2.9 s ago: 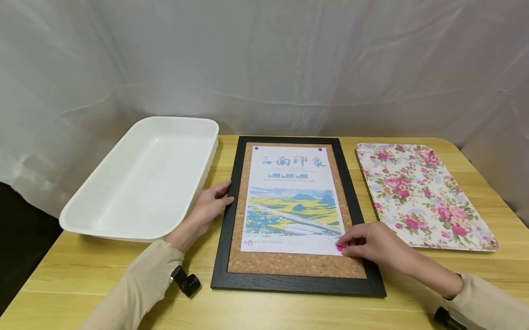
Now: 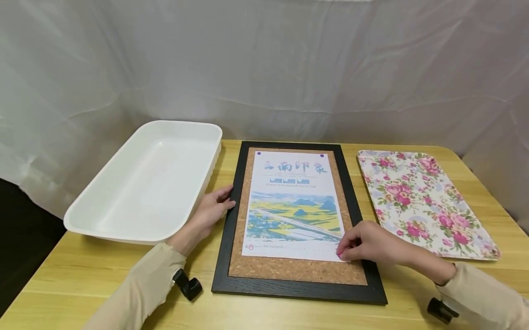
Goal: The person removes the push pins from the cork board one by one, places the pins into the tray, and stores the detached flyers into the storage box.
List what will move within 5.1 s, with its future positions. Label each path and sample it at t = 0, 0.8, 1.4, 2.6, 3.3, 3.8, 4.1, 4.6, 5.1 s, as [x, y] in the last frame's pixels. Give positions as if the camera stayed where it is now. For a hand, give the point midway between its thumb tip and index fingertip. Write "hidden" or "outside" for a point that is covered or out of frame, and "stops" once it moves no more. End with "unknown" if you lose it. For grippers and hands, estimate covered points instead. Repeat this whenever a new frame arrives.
bright pink push pin: [341, 255] [342, 244] [343, 215] [362, 166] [372, 156] [377, 154] [379, 159] [376, 164] [376, 165]
right hand: [340, 257] [343, 243] [345, 215] [361, 165] [372, 155] [378, 153] [380, 156] [379, 164] [376, 165]

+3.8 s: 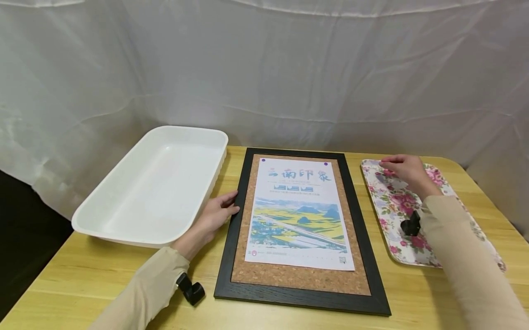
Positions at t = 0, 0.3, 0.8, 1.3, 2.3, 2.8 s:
bright pink push pin: [381, 163] [383, 168] [380, 174] stops
right hand: [382, 163] [384, 166] [382, 174] [380, 175] [388, 161] [366, 155]

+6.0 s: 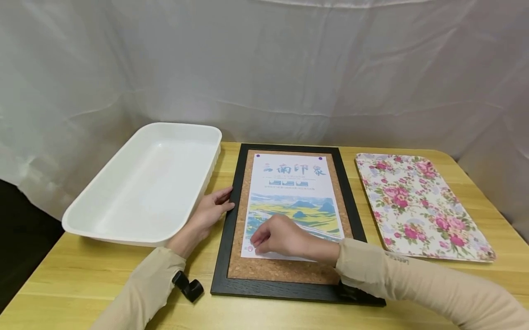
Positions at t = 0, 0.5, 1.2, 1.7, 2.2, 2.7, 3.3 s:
pale pink push pin: [250, 248] [250, 249] [250, 250] [249, 250] [248, 252] [247, 238] [262, 210]
right hand: [254, 249] [252, 251] [251, 252] [249, 252] [249, 253] [249, 240] [263, 213]

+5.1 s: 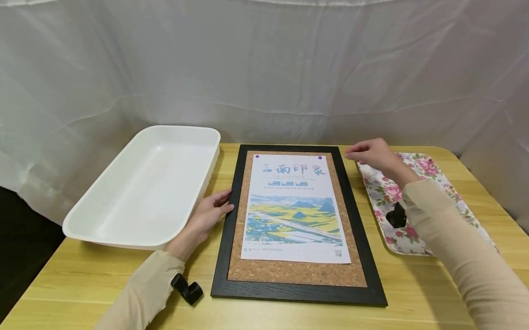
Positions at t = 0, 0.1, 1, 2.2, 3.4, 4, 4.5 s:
pale pink push pin: hidden [352, 152] [375, 151] [390, 167] hidden hidden hidden

